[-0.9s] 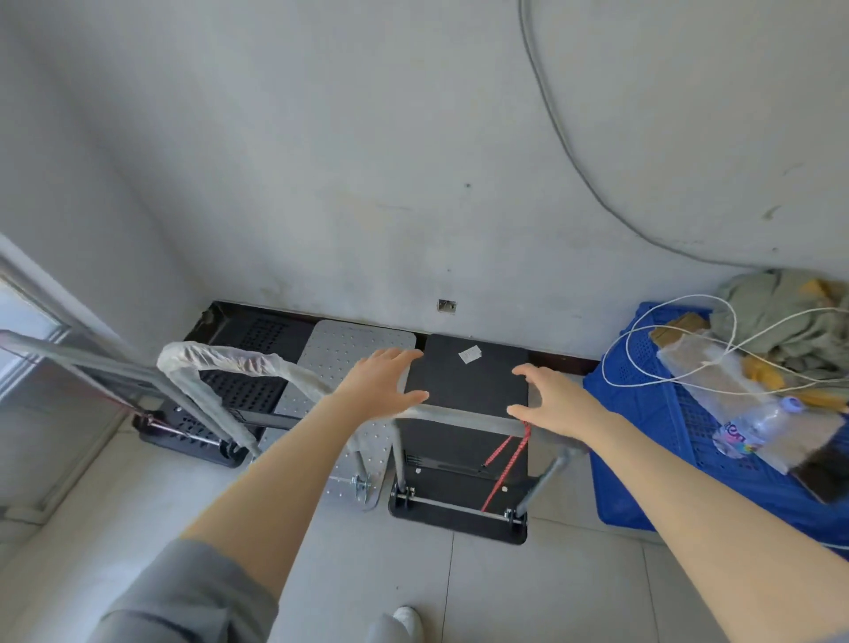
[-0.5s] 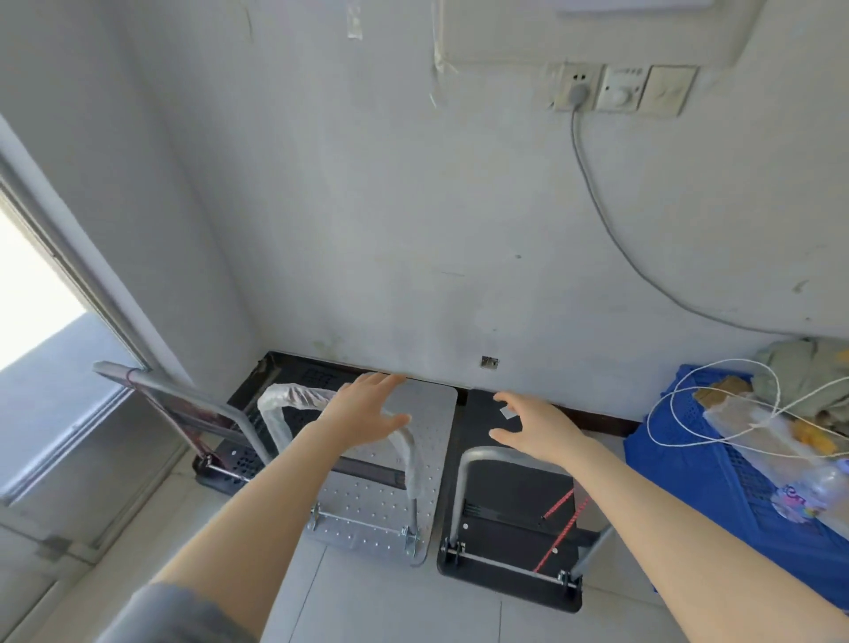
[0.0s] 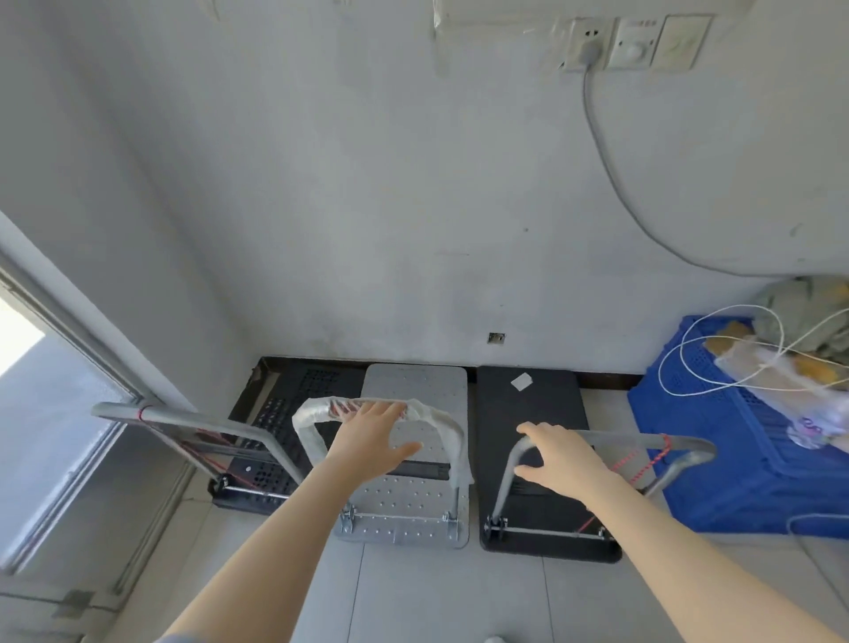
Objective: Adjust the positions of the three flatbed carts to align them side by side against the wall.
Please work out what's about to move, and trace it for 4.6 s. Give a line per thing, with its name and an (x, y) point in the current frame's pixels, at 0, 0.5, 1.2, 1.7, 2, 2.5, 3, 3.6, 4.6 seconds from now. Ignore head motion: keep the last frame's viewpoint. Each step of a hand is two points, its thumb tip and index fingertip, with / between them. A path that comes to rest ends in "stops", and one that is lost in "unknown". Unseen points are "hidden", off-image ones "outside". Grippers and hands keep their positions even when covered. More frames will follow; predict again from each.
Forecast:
silver metal flatbed cart: (409, 453) (409, 453) (414, 435) (414, 435) (414, 434) (406, 447) (406, 447) (401, 441) (402, 441)
left hand: (420, 439)/(409, 399) (459, 403)/(447, 375) (444, 409)/(437, 407) (444, 412)/(439, 407) (444, 418)/(440, 404) (363, 373)/(361, 350) (205, 404)/(212, 381) (219, 422)/(209, 414) (232, 409)/(213, 411)
right hand: (514, 463)/(516, 423) (527, 425)/(530, 393) (520, 435)/(537, 439) (527, 438)/(541, 437) (527, 445)/(540, 440) (396, 387)/(406, 355) (270, 417)/(294, 383) (304, 408)/(326, 399) (305, 405)/(327, 403)

